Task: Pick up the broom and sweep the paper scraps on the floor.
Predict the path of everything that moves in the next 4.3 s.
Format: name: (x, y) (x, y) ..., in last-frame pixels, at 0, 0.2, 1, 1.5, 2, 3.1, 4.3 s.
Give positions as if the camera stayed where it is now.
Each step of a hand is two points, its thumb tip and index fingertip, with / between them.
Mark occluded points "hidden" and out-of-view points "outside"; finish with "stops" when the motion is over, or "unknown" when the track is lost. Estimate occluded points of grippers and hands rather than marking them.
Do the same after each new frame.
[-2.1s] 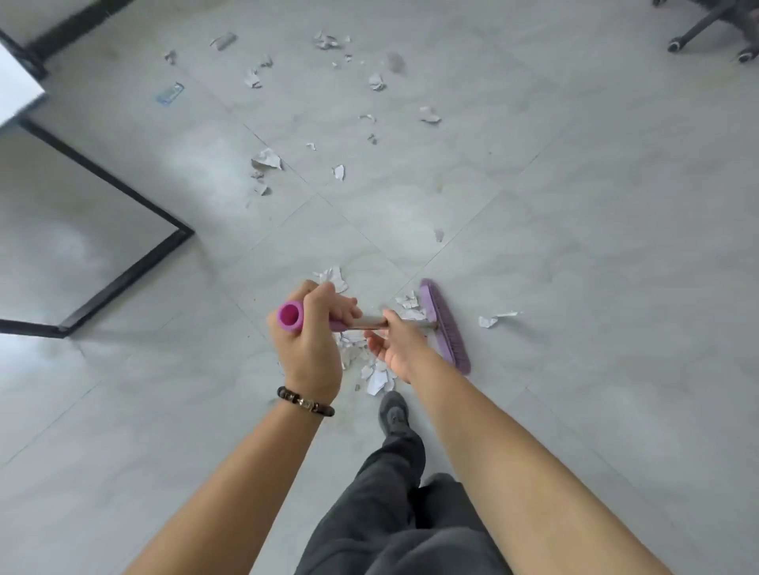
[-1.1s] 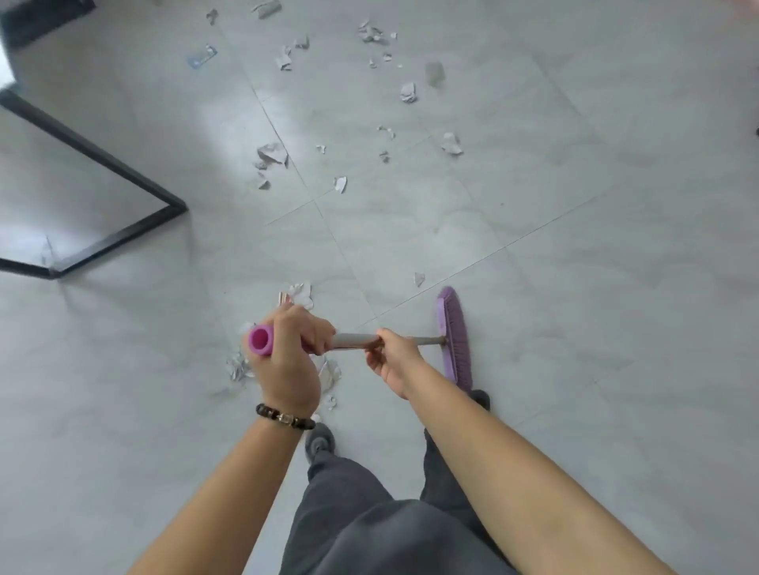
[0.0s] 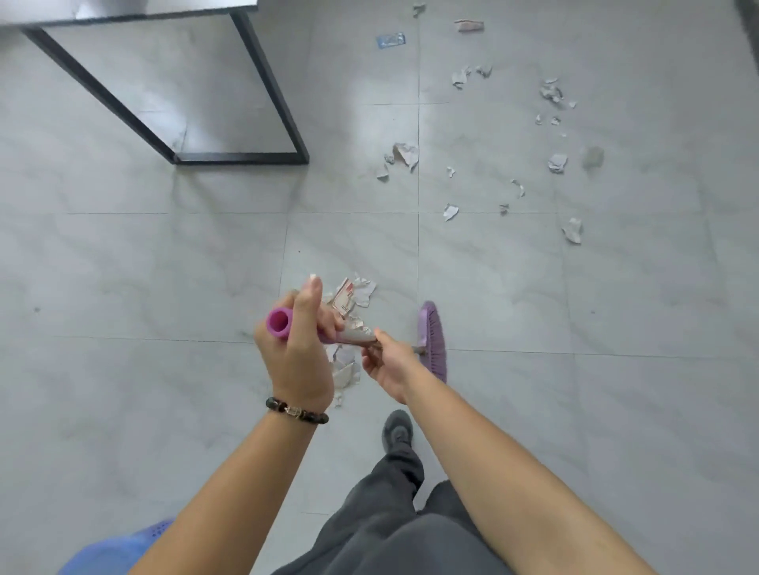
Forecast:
purple broom with pink grip: (382, 341) (363, 306) outside outside outside (732, 83) (550, 10)
left hand: (319, 279)/(328, 333) (348, 190)/(337, 260) outside outside outside (743, 38)/(744, 49) outside
right hand: (376, 332)/(367, 340) (355, 298)/(348, 301) (757, 159)/(754, 165) (744, 48)/(741, 59) (707, 39)/(704, 49) (659, 130)/(660, 133) (509, 63)/(511, 76)

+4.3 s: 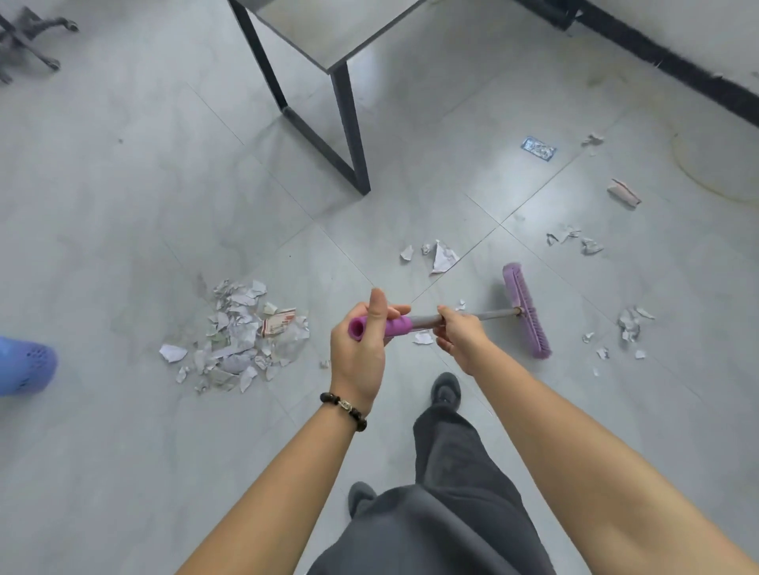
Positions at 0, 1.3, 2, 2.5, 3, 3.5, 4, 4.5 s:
purple broom with pink grip: (457, 317) (358, 223) (181, 208) (507, 165) outside outside outside outside
left hand: (379, 292)/(401, 324) (280, 206)/(305, 229) (69, 104)/(112, 165) (466, 12)/(454, 73) outside outside outside outside
right hand: (438, 309)/(436, 320) (343, 239)/(352, 249) (204, 216)/(201, 219) (482, 155)/(463, 179) (704, 94)/(666, 123) outside outside outside

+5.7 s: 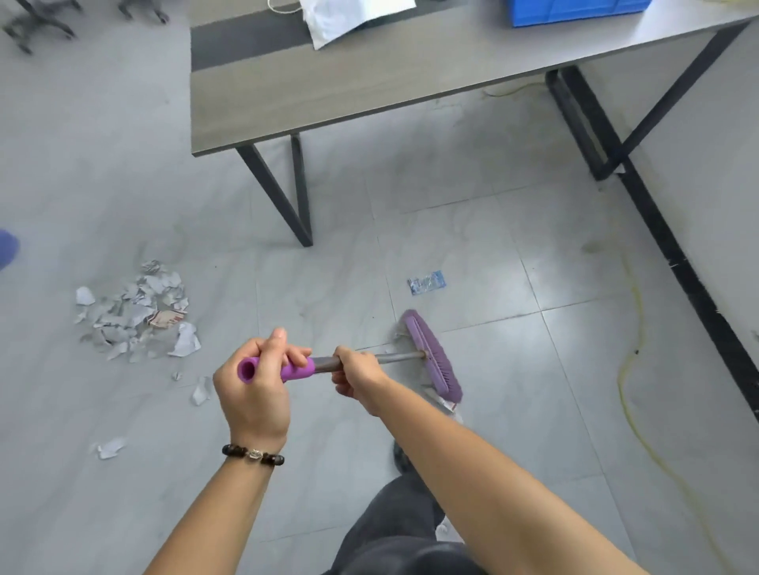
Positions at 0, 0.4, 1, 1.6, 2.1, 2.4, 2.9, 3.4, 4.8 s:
purple broom with pink grip: (377, 359) (453, 483) outside outside outside outside outside outside (153, 367)
small blue wrapper: (426, 282) (404, 271) stops
red and white paper packet: (444, 403) (367, 348) (332, 323) stops
left hand: (280, 331)/(298, 365) (337, 511)/outside outside outside outside outside outside outside (34, 342)/(50, 371)
right hand: (334, 358)/(339, 360) (387, 431)/(391, 427) outside outside outside outside outside outside (177, 364)/(202, 358)

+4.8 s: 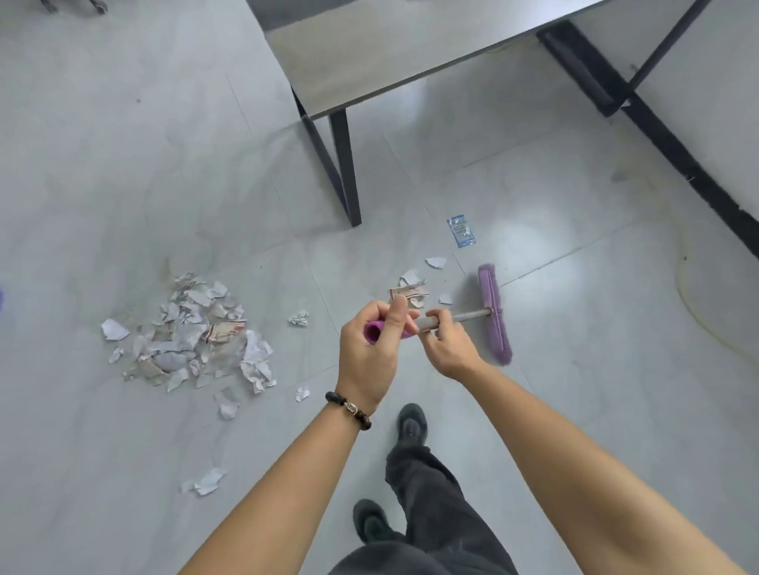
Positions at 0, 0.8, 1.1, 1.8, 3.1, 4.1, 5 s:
purple broom with pink grip: (451, 318) (131, 328) (186, 362) outside (399, 173) (49, 281) outside
pile of white paper scraps: (192, 336) (108, 359) (198, 337) stops
small blue wrapper: (460, 230) (460, 230) (460, 230) (460, 230) hidden hidden (7, 278)
left hand: (396, 295)/(409, 328) outside (41, 322)/(12, 364) outside (342, 140)/(356, 163) outside outside
right hand: (418, 326)/(427, 318) (143, 336)/(174, 334) (201, 352)/(221, 355) (4, 399)/(31, 401) (395, 206)/(397, 200) (98, 290)/(118, 288) outside/(51, 255)

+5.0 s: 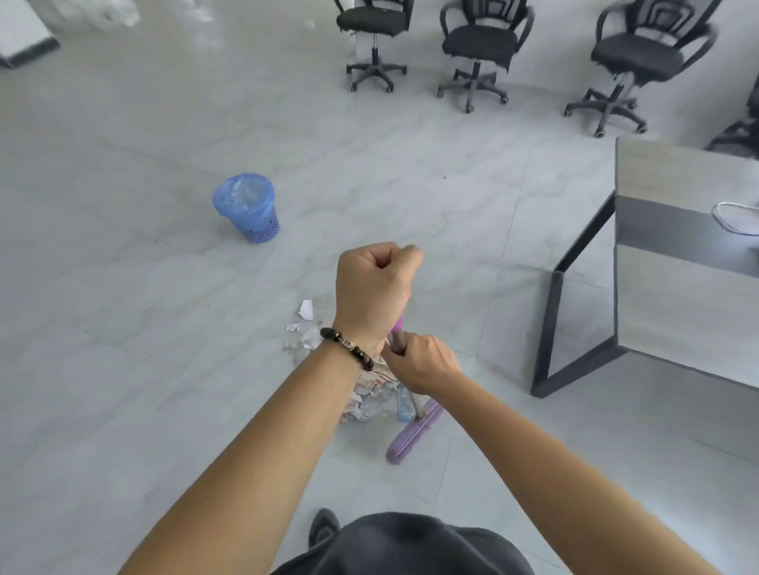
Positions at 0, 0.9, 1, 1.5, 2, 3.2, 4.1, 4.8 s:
purple broom with pink grip: (400, 350) (194, 427) (174, 439) (143, 465) (282, 346) (279, 228) (320, 235) (362, 232)
left hand: (415, 259)/(387, 288) (199, 420)/(205, 427) (186, 448)/(176, 449) (181, 446)/(181, 449) (311, 340)/(311, 341) (289, 259)/(303, 248) (323, 269)/(337, 258) (378, 258)/(381, 256)
right hand: (380, 339)/(405, 362) (182, 400)/(191, 417) (150, 391)/(160, 401) (152, 413)/(156, 417) (318, 290)/(309, 299) (298, 233)/(288, 223) (293, 239)/(297, 241) (388, 218)/(386, 215)

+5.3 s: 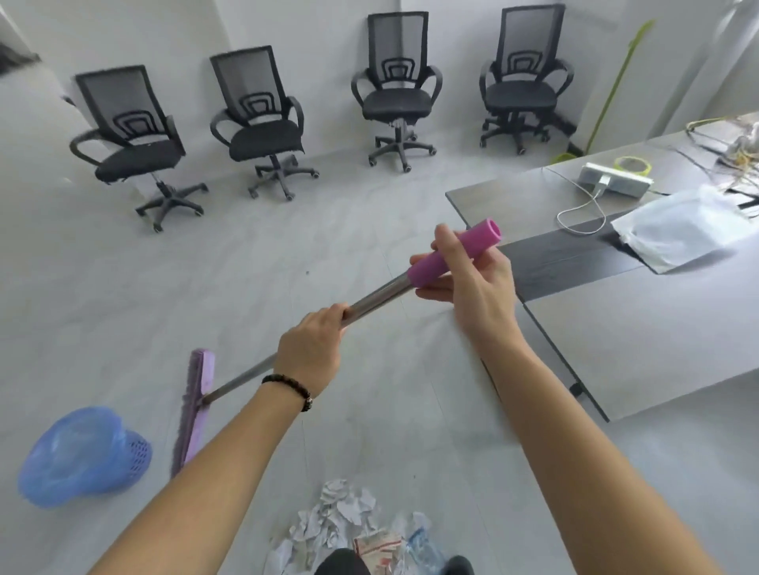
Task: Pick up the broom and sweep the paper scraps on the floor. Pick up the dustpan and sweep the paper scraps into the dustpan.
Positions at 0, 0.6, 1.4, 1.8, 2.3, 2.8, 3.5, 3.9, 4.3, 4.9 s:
purple broom with pink grip: (350, 314) (311, 161) (404, 31) (427, 19) (510, 5) outside (618, 8) (612, 32) (603, 31) (560, 24)
green long-handled dustpan: (581, 154) (581, 154) (581, 154) (581, 154) (581, 154) (581, 154) (581, 154) (575, 156) (579, 147) (563, 159)
left hand: (341, 335)/(344, 316) (307, 189)/(313, 178) (399, 60)/(400, 55) (424, 43)/(424, 41) (503, 27)/(507, 23) (572, 11)/(574, 17) (635, 18)/(636, 20) (645, 25)/(642, 32) (628, 16)/(627, 20) (610, 10)/(612, 14)
right hand: (440, 227)/(433, 246) (346, 75)/(343, 94) outside outside outside outside (632, 4)/(626, 5) (621, 30)/(613, 33) (612, 27)/(605, 31) (566, 20)/(562, 25)

